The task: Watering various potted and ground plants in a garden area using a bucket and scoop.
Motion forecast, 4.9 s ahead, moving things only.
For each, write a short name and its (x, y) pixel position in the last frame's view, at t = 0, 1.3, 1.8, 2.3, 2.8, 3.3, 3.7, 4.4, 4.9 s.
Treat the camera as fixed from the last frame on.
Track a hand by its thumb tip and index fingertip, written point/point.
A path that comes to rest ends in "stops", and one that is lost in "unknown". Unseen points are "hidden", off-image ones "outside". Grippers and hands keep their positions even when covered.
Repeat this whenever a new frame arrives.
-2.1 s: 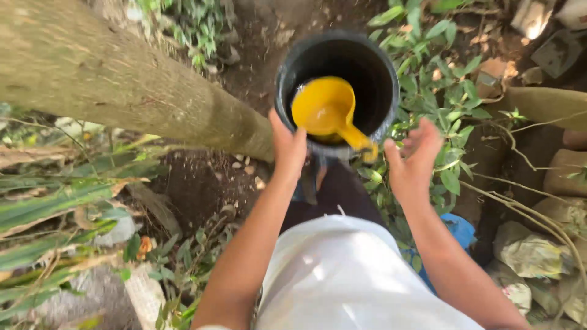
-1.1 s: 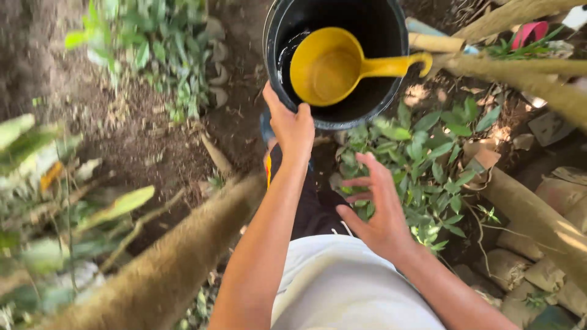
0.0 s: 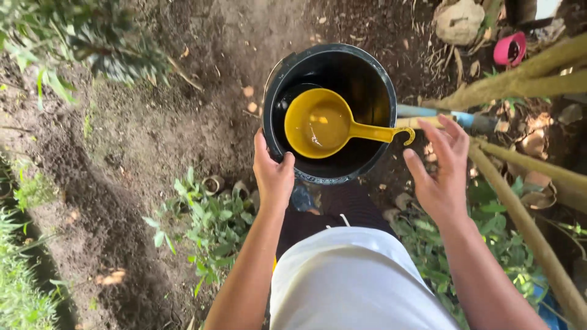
black plastic bucket: (329, 114) outside outside outside outside outside outside outside outside
yellow plastic water scoop: (323, 124) outside outside outside outside outside outside outside outside
left hand: (288, 152)/(270, 124) outside outside outside outside outside outside outside outside
right hand: (406, 153)/(419, 122) outside outside outside outside outside outside outside outside

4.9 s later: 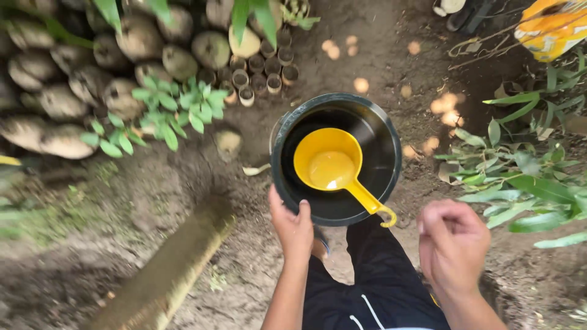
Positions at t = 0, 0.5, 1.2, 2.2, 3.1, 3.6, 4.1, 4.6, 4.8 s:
black plastic bucket: (336, 159) outside outside outside outside outside outside outside outside
yellow plastic water scoop: (330, 162) outside outside outside outside outside outside outside outside
left hand: (304, 201)/(277, 180) (375, 40)/(351, 6) outside outside outside outside outside outside outside

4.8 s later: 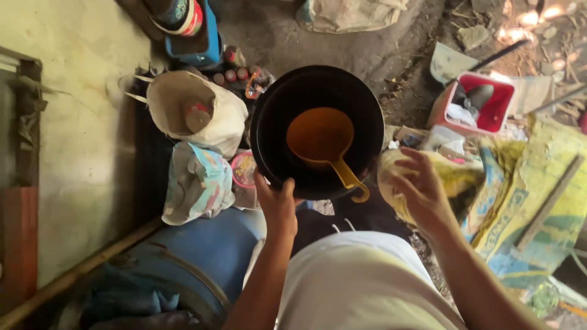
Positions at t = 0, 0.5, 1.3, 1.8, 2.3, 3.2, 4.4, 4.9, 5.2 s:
black plastic bucket: (317, 132) outside outside outside outside outside outside outside outside
yellow plastic water scoop: (322, 140) outside outside outside outside outside outside outside outside
left hand: (292, 180)/(267, 160) (282, 38)/(255, 35) outside outside outside outside outside outside outside
right hand: (393, 176)/(401, 153) outside outside outside outside outside outside outside outside

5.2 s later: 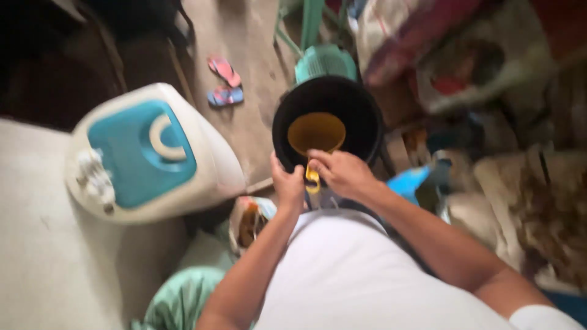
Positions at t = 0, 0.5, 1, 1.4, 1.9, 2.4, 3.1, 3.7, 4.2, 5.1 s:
black plastic bucket: (327, 130) (268, 16) outside outside outside outside outside outside outside outside
yellow plastic water scoop: (316, 138) (261, 20) outside outside outside outside outside outside outside outside
left hand: (302, 169)/(283, 149) (249, 51)/(228, 36) outside outside outside outside outside outside outside outside
right hand: (313, 166)/(311, 155) (255, 43)/(256, 41) outside outside outside outside outside outside outside outside

